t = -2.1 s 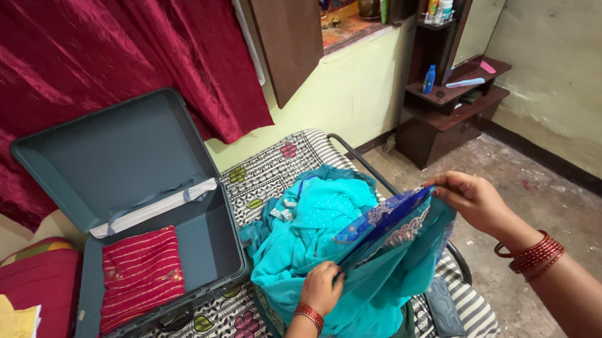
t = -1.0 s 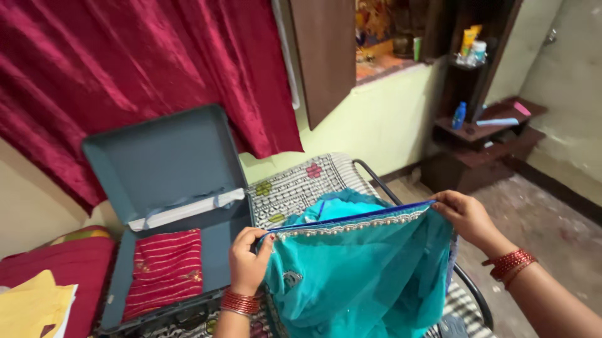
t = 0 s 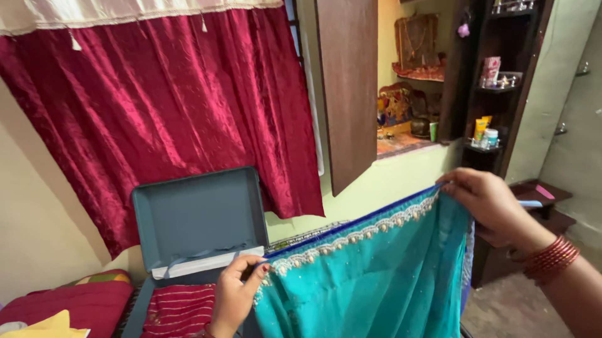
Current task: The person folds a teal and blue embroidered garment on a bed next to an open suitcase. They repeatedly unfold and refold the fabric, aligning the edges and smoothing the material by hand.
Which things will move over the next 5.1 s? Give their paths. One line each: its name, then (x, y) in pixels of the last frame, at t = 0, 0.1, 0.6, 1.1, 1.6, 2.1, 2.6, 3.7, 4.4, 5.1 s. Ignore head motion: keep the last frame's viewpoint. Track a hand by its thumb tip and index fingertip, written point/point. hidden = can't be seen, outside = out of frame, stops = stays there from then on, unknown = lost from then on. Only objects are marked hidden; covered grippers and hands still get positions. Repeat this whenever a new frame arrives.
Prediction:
teal and blue embroidered saree: (367, 280) (369, 288) (376, 314) (376, 323) (378, 326) (381, 333) outside (365, 318) (368, 325) (365, 332)
left hand: (265, 266)/(265, 263) (270, 272)/(268, 269) (282, 289)/(280, 288) (286, 286)/(285, 282) (294, 290)/(290, 287) (298, 294)/(293, 294) (297, 301)/(291, 301) (304, 285)/(304, 284) outside outside
right hand: (446, 189)/(441, 186) (443, 201)/(440, 196) (449, 246)/(447, 241) (449, 260)/(445, 257) (449, 266)/(446, 261) (456, 272)/(453, 266) (459, 280)/(458, 273) (409, 249)/(411, 245) outside outside

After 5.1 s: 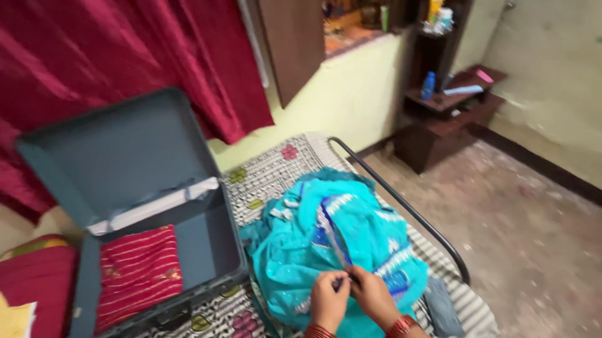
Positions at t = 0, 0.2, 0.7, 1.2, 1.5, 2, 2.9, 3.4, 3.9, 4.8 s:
teal and blue embroidered saree: (337, 250) (335, 253) (347, 254) (345, 255) (348, 255) (345, 256) (351, 252) (352, 256) (361, 262) (358, 262)
left hand: (347, 279)/(343, 276) (335, 287)/(332, 281) (341, 296)/(338, 291) (352, 294)/(349, 281) (348, 295)/(342, 288) (342, 304)/(335, 298) (334, 274)/(327, 259) (344, 263)/(336, 257) (318, 260)/(315, 255) (325, 273)/(324, 269)
right hand: (348, 281)/(346, 274) (354, 281)/(351, 274) (374, 282)/(371, 273) (373, 276)/(368, 269) (371, 271)/(366, 262) (380, 244)/(373, 238) (389, 211)/(381, 205) (394, 218)/(386, 212) (420, 211)/(412, 208) (401, 198)/(391, 192)

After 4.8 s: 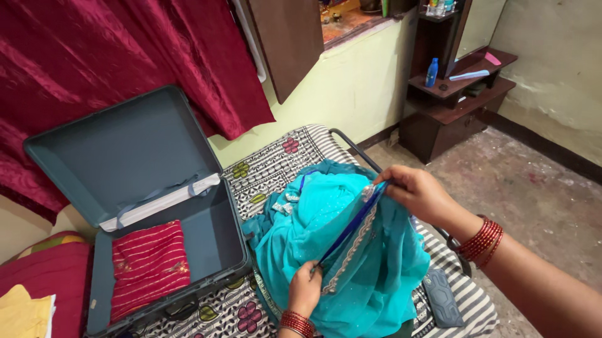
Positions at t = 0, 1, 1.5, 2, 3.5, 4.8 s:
teal and blue embroidered saree: (348, 255) (353, 258) (349, 257) (299, 260) (336, 235) (334, 241)
left hand: (319, 267)/(318, 262) (324, 270)/(316, 264) (275, 256)/(271, 253) (95, 259)/(83, 247) (323, 247)/(323, 246) (352, 265)/(347, 257)
right hand: (386, 191)/(376, 186) (405, 165)/(398, 160) (398, 177)/(395, 175) (363, 178)/(354, 173) (394, 211)/(387, 210) (356, 267)/(352, 265)

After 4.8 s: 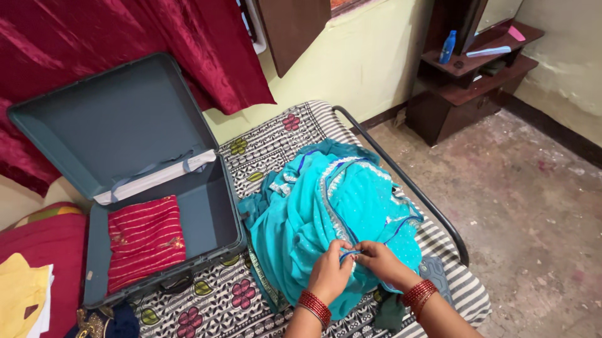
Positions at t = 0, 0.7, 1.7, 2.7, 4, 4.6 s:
teal and blue embroidered saree: (334, 230) (331, 233) (333, 230) (343, 241) (341, 237) (294, 216)
left hand: (351, 256)/(346, 248) (334, 263)/(332, 258) (358, 246)/(354, 236) (304, 240)/(307, 236) (273, 262)/(287, 269) outside
right hand: (355, 257)/(351, 254) (374, 239)/(373, 237) (388, 247)/(384, 243) (417, 211)/(407, 211) (385, 127)/(377, 130) (370, 51)/(359, 47)

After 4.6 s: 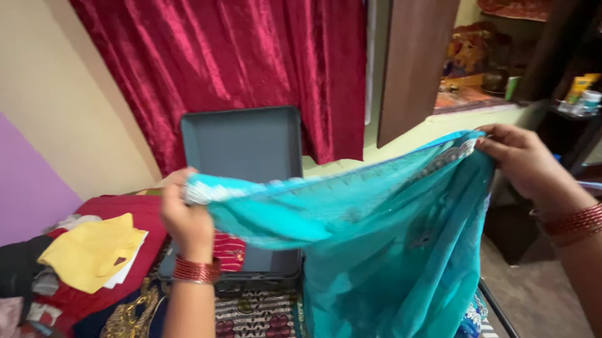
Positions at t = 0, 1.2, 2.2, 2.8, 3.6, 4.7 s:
teal and blue embroidered saree: (386, 239) (401, 239) (391, 244) (388, 257) (397, 266) (397, 250)
left hand: (201, 183)/(196, 171) (360, 293)/(359, 281) (269, 233)/(263, 220) (375, 257)/(372, 262) (403, 248)/(400, 236) (367, 270)/(371, 273)
right hand: (478, 141)/(469, 135) (465, 106)/(454, 104) (473, 149)/(456, 149) (414, 191)/(405, 192) (420, 198)/(410, 197) (434, 151)/(424, 150)

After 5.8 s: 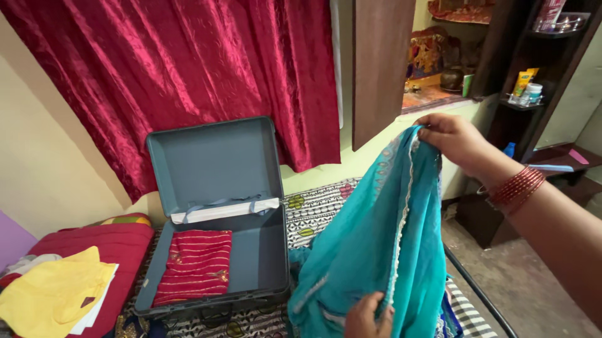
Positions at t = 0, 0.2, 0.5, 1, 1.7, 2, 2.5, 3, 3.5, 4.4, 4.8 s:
teal and blue embroidered saree: (381, 246) (382, 246) (386, 249) (385, 253) (387, 258) (386, 258) (397, 265) (381, 282) (353, 275) (363, 283) (342, 280)
left hand: (390, 308)/(382, 293) (385, 297)/(375, 287) (405, 293)/(403, 286) (380, 279)/(378, 268) (368, 280)/(364, 276) (364, 278)/(358, 269) (338, 271)/(334, 270) (282, 251)/(275, 251) (227, 248)/(222, 241) (263, 264)/(258, 260) (239, 255)/(239, 243)
right hand: (420, 132)/(413, 128) (418, 133)/(411, 132) (425, 139)/(415, 138) (423, 147)/(413, 146) (419, 155)/(408, 154) (420, 156)/(409, 155) (442, 155)/(434, 153) (437, 182)/(433, 177) (420, 177)/(415, 173) (440, 182)/(435, 178) (425, 198)/(422, 193)

